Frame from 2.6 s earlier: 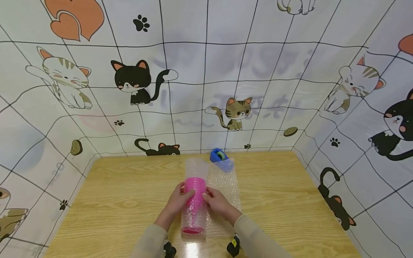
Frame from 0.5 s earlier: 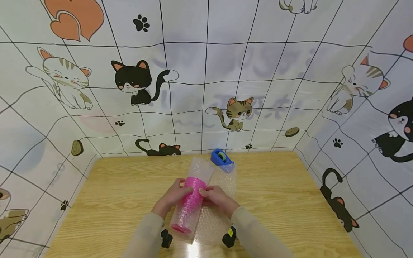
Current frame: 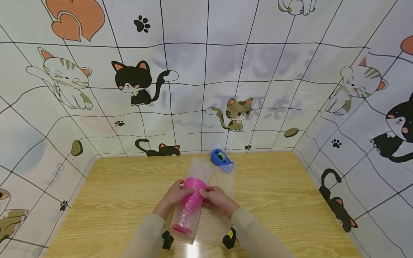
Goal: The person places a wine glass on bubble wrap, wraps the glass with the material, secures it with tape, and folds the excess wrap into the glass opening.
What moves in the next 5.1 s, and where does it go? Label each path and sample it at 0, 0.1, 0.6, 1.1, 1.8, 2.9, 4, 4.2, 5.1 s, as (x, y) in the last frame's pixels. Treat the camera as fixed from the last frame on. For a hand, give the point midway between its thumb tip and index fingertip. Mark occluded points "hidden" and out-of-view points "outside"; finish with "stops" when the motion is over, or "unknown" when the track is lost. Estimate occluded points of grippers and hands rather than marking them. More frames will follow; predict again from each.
pink wine glass: (189, 204) (189, 204) (190, 205) (190, 205) (192, 205) (192, 205) (194, 205) (195, 205) (198, 204)

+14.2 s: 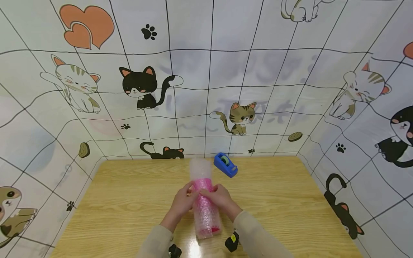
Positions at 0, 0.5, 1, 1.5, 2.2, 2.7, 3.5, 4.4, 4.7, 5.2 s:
left hand: (199, 186) (197, 191) (198, 194) stops
right hand: (209, 192) (214, 190) (213, 190) (210, 192) (212, 192) (235, 166) (234, 165) (234, 169) stops

